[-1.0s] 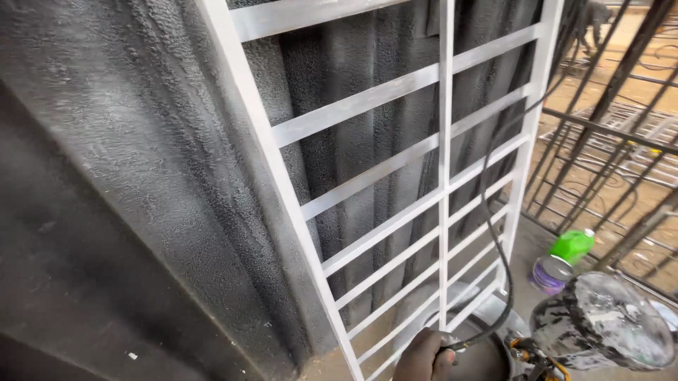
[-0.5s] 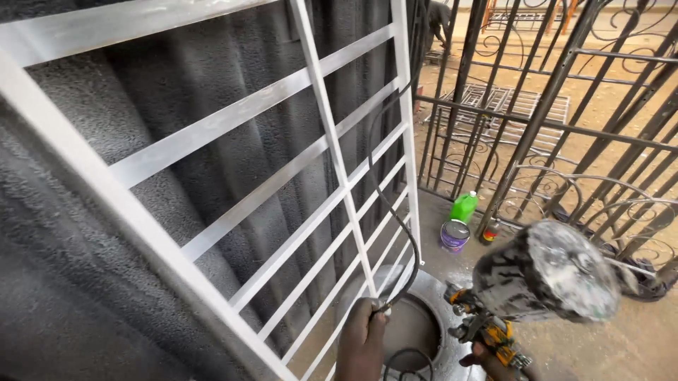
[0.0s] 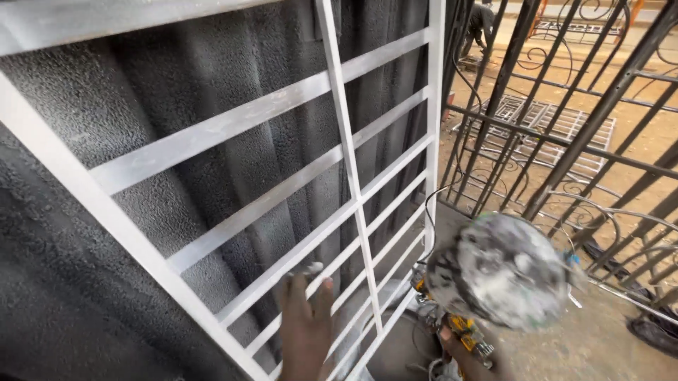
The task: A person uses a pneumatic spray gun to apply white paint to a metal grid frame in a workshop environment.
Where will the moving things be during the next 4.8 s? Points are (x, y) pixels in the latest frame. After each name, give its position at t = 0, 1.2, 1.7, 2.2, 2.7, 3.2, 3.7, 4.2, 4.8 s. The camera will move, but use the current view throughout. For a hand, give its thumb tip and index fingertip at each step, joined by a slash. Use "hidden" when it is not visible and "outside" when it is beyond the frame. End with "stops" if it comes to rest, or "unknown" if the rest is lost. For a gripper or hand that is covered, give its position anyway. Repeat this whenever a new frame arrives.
paint spray gun with cup: (471, 302) (379, 192) (373, 207) (378, 149) (342, 26) outside outside outside outside
black coiled air hose: (426, 344) (314, 321) (329, 315) (312, 308) (296, 251) (308, 203) (290, 148) (295, 145) (301, 161)
left hand: (327, 282)/(320, 270) (287, 104)/(283, 107) (279, 107)/(282, 111) (291, 110)/(281, 111) (298, 111)/(286, 112) (297, 116)/(289, 116) (285, 110)/(288, 113) (287, 105)/(291, 111) (287, 105)/(291, 113)
right hand: (441, 329)/(457, 320) (357, 229)/(369, 240) (355, 238)/(362, 252) (363, 190)/(371, 207) (323, 73)/(360, 102) outside outside outside outside

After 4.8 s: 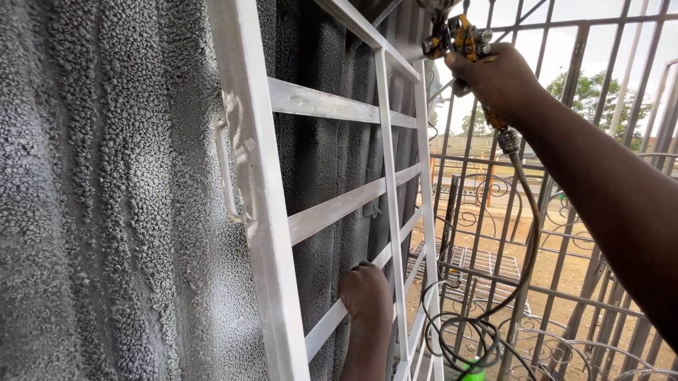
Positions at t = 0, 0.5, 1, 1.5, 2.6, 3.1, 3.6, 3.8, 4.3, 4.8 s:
paint spray gun with cup: (456, 37) (437, 79) (434, 152) (445, 225) (447, 350) (479, 291) (467, 355) (466, 356) (473, 290) (481, 147)
black coiled air hose: (468, 337) (433, 325) (486, 373) outside outside outside outside outside outside outside
left hand: (366, 278)/(366, 284) (366, 277)/(369, 282) (374, 279)/(371, 286) (377, 279)/(371, 288) (374, 280)/(369, 285) (374, 285)/(366, 287) (373, 285)/(363, 286) (372, 284)/(363, 285) (372, 290)/(361, 287) (369, 294)/(361, 292)
right hand: (449, 59)/(455, 80) (443, 113)/(450, 134) (446, 198)/(458, 208) (459, 270)/(472, 285) outside (465, 340)/(477, 355) outside outside (474, 343)/(482, 342) (472, 162)/(468, 175)

